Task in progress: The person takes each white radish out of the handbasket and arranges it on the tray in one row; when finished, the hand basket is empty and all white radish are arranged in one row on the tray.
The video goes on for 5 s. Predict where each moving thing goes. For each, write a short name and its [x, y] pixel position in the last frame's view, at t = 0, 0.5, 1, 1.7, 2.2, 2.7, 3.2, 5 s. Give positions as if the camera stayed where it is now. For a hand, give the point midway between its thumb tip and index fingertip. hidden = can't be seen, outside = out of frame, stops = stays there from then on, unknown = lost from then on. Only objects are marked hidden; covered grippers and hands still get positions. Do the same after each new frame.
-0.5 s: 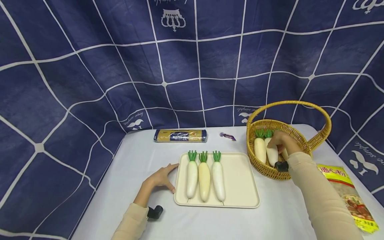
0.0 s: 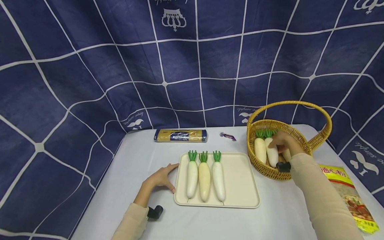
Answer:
white radish with green top: [272, 151] [272, 148] [275, 146] [273, 142] [270, 146] [266, 153] [261, 164] [233, 180]
right hand: [272, 143] [273, 140] [276, 138] [276, 134] [272, 137] [268, 144] [261, 154] [232, 173]

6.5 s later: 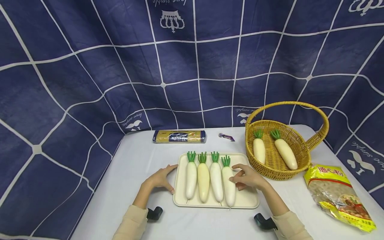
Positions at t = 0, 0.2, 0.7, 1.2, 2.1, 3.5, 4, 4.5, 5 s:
right hand: [230, 176] [231, 174] [246, 158] [258, 137] [259, 139] [256, 144] [258, 140] [261, 137] [264, 139]

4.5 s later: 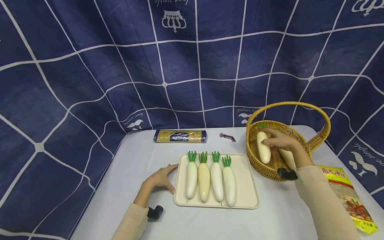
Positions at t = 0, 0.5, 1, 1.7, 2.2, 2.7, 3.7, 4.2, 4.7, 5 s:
cream radish with green top: [263, 145] [266, 149] [267, 153] [266, 167] [262, 174] [247, 178] [243, 182] [240, 182] [237, 181] [237, 181]
right hand: [262, 138] [265, 139] [266, 143] [263, 156] [258, 163] [242, 168] [239, 172] [236, 172] stops

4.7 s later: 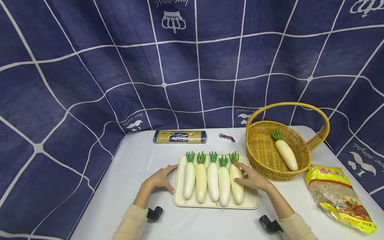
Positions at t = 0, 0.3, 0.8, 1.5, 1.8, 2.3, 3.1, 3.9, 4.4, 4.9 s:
right hand: [234, 174] [233, 174] [233, 174] [241, 170] [254, 153] [271, 134] [276, 130] unknown

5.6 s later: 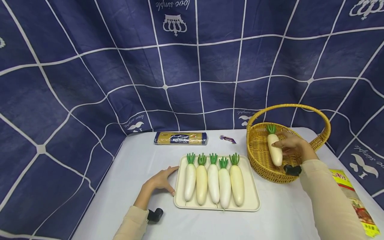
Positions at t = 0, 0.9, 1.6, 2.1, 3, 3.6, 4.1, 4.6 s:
cream radish with green top: [275, 148] [267, 143] [269, 147] [269, 152] [263, 167] [255, 178] [250, 186] [251, 187]
right hand: [275, 141] [271, 134] [272, 138] [271, 142] [265, 157] [255, 169] [250, 176] [252, 178]

